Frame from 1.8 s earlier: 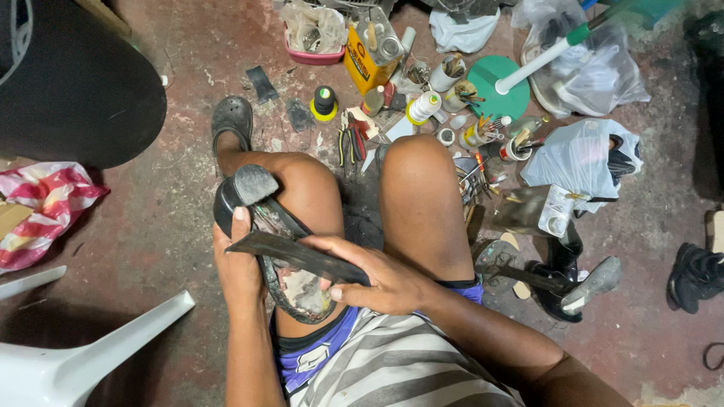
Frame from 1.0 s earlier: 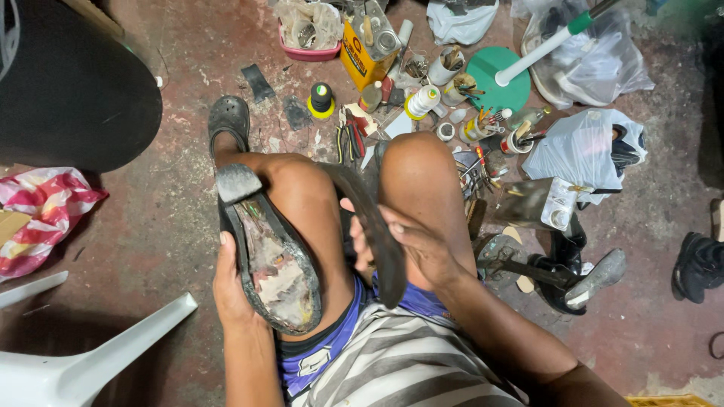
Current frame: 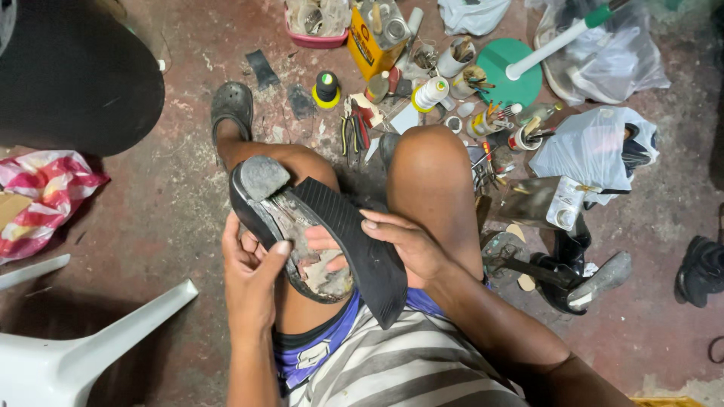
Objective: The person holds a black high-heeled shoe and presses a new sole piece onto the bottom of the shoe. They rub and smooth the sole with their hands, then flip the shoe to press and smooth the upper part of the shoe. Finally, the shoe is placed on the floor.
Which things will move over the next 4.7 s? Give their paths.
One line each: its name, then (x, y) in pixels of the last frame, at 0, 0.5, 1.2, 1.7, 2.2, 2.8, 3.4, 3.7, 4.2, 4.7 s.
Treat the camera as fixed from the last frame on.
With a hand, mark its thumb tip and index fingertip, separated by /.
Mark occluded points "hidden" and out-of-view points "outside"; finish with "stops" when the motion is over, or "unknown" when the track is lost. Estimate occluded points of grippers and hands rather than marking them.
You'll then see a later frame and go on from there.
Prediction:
black high-heeled shoe: (290, 231) (285, 241) (288, 284) (317, 243) (319, 264) (311, 250) (345, 224) (349, 217) (355, 226) (347, 226)
black rubber sole piece: (360, 246) (349, 264) (379, 305) (391, 285) (366, 292) (331, 289) (492, 246) (444, 294) (378, 273) (372, 252)
left hand: (282, 248)/(243, 208) (277, 220)/(227, 174) (257, 231)/(235, 205) (279, 274)/(253, 227) (290, 297)/(261, 262) (288, 285)/(251, 256) (312, 259)/(277, 219) (326, 234)/(284, 204) (325, 261)/(299, 226) (334, 269)/(303, 226)
right hand: (367, 223)/(323, 214) (361, 257)/(343, 242) (397, 314)/(370, 268) (404, 283)/(374, 254) (385, 304)/(351, 269) (342, 300)/(311, 264) (522, 228)/(477, 203) (467, 289)/(444, 258) (387, 287)/(354, 244) (385, 270)/(355, 230)

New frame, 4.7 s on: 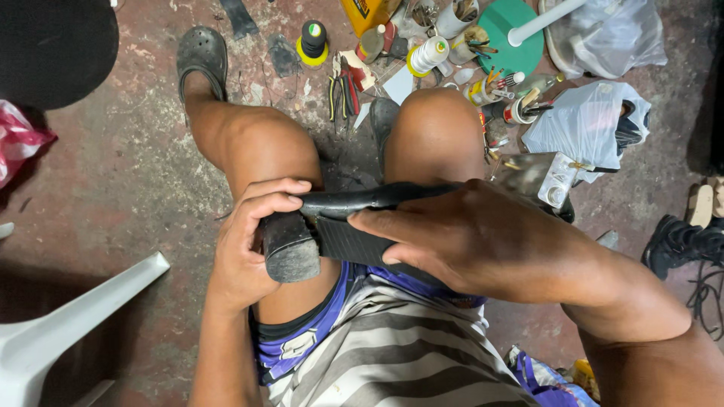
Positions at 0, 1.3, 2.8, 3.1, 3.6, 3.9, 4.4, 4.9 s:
black high-heeled shoe: (345, 206) (334, 251) (340, 268) (344, 264) (337, 244) (350, 261) (339, 264) (341, 262)
black rubber sole piece: (382, 249) (441, 263) (412, 258) (402, 257) (384, 287) (354, 291) (356, 288) (360, 283)
left hand: (325, 253)/(294, 202) (256, 273)/(280, 196) (289, 221)/(310, 182) (291, 226)/(304, 183) (317, 279)/(305, 226) (316, 297)/(296, 270) (324, 296)/(302, 264) (321, 294)/(313, 257)
right hand: (395, 271)/(365, 221) (459, 242)/(417, 199) (366, 222)/(342, 196) (359, 226)/(335, 198) (364, 284)/(339, 238) (376, 319)/(359, 274) (383, 314)/(355, 269) (377, 295)/(356, 258)

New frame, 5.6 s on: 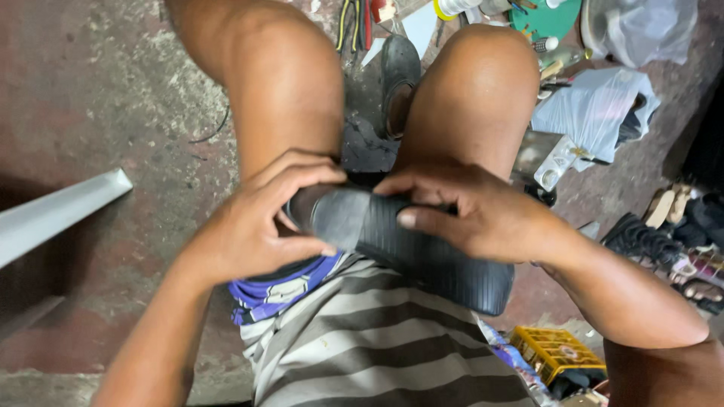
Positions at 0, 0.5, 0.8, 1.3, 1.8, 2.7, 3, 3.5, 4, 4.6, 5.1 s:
black high-heeled shoe: (368, 235) (379, 247) (377, 250) (385, 245) (392, 241) (395, 121) (391, 116) (391, 117) (367, 143) (363, 171) (363, 171)
black rubber sole piece: (436, 251) (438, 251) (442, 249) (439, 243) (436, 228) (354, 16) (348, 16) (334, 32) (451, 59) (444, 87) (443, 91)
left hand: (332, 250)/(340, 175) (331, 238)/(332, 168) (332, 235)/(334, 165) (338, 223)/(335, 163) (336, 248)/(350, 165) (343, 119)/(317, 86) (345, 125)/(318, 101) (350, 145)/(323, 116) (341, 162)/(317, 126) (346, 184)/(331, 122) (350, 183)/(327, 122)
right hand: (397, 223)/(379, 190) (401, 206)/(380, 190) (398, 199)/(374, 192) (398, 191)/(372, 186) (431, 163)/(384, 159) (354, 203)/(336, 168) (350, 203)/(339, 162) (372, 190)/(355, 151) (369, 161)/(352, 132) (380, 164)/(353, 137) (368, 145)/(381, 155)

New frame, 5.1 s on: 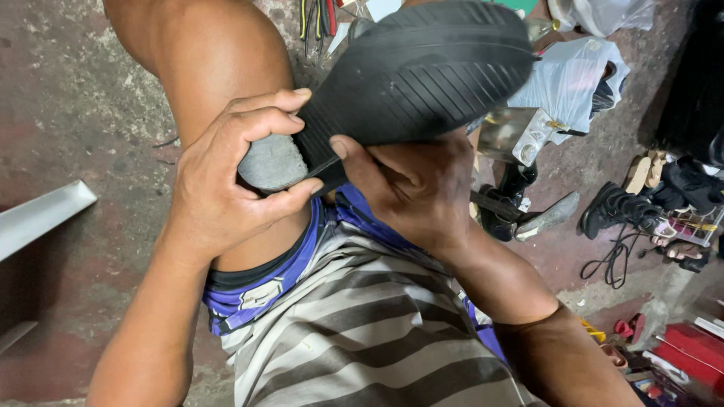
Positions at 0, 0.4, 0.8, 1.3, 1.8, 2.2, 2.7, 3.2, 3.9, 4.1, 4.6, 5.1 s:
black high-heeled shoe: (334, 170) (336, 171) (336, 177) (383, 134) (383, 154) (375, 146) (377, 132) (356, 124) (336, 109) (318, 110) (340, 140) (340, 148)
black rubber sole piece: (413, 81) (420, 96) (413, 104) (439, 191) (424, 209) (353, 322) (453, 232) (453, 179) (416, 100) (393, 114) (393, 144) (388, 145)
left hand: (322, 181)/(291, 119) (318, 176)/(290, 120) (318, 190)/(279, 123) (317, 215)/(282, 194) (308, 204)/(282, 201) (310, 202)/(281, 195) (307, 231)/(301, 127) (317, 156)/(319, 150) (318, 165)/(336, 119) (300, 162)/(325, 106) (323, 176)/(337, 151) (319, 196)/(348, 154)
right hand: (336, 141)/(351, 151) (345, 142)/(362, 163) (346, 150)/(358, 158) (369, 231)/(371, 225) (362, 241)/(372, 207) (357, 251)/(361, 237) (379, 204)/(376, 198) (376, 216)/(386, 197) (364, 185)/(377, 149) (360, 193)/(370, 158) (407, 170)/(432, 126) (393, 172)/(423, 127)

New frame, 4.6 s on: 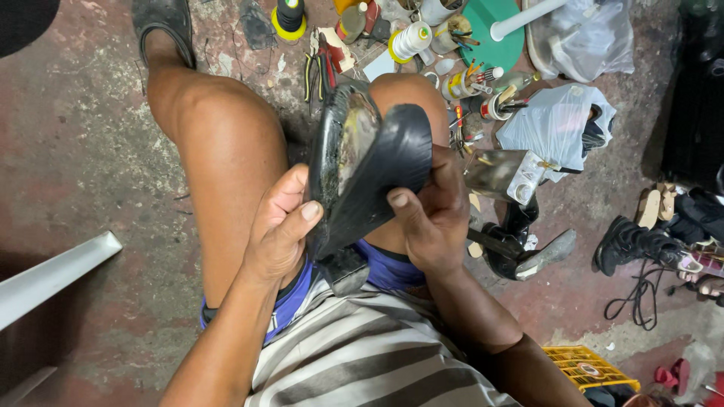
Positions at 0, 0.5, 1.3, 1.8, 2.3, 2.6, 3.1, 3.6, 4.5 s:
black high-heeled shoe: (333, 175) (333, 181) (324, 182) (305, 184) (266, 175) (250, 178) (272, 185) (269, 184) (236, 192)
black rubber sole piece: (376, 175) (371, 176) (366, 188) (309, 192) (230, 199) (209, 198) (221, 193) (218, 193) (187, 227)
left hand: (320, 204)/(332, 185) (317, 219)/(341, 186) (313, 218)/(312, 171) (296, 216)/(284, 203) (191, 205)/(192, 155) (161, 202)/(161, 151) (184, 197)/(188, 164) (196, 205)/(179, 145) (198, 241)/(159, 208)
right hand: (388, 194)/(406, 159) (377, 197)/(397, 160) (364, 212)/(402, 188) (361, 201)/(365, 171) (331, 213)/(334, 194) (317, 224)/(320, 207) (301, 224)/(303, 192) (298, 222)/(311, 182) (314, 258)/(309, 221)

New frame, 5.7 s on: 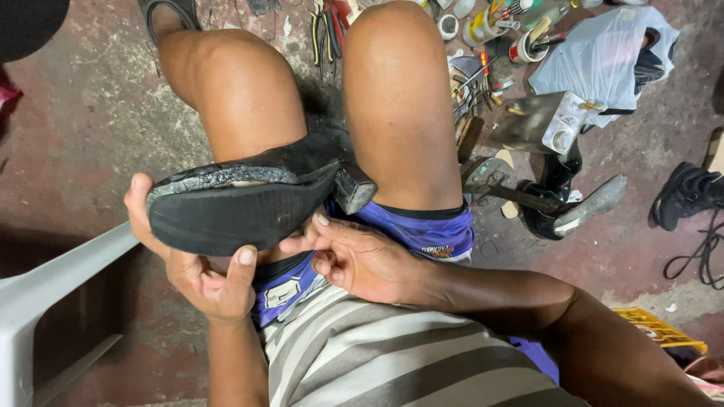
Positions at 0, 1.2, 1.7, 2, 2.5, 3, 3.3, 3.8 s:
black high-heeled shoe: (269, 175) (271, 199) (280, 201) (289, 210) (289, 220) (288, 221) (287, 223) (297, 228)
black rubber sole piece: (240, 217) (256, 249) (256, 252) (279, 272) (288, 286) (281, 285) (281, 286) (288, 297)
left hand: (253, 249)/(211, 198) (222, 277)/(189, 228) (253, 202)/(286, 161) (273, 252)/(287, 179) (287, 270)/(274, 194) (282, 253)/(285, 236) (283, 260)/(280, 195) (292, 269)/(301, 233)
right hand: (319, 216)/(317, 234) (317, 229)/(311, 270) (322, 234)/(307, 277) (337, 239)/(314, 287) (318, 251)/(335, 239) (323, 258)/(315, 240) stops

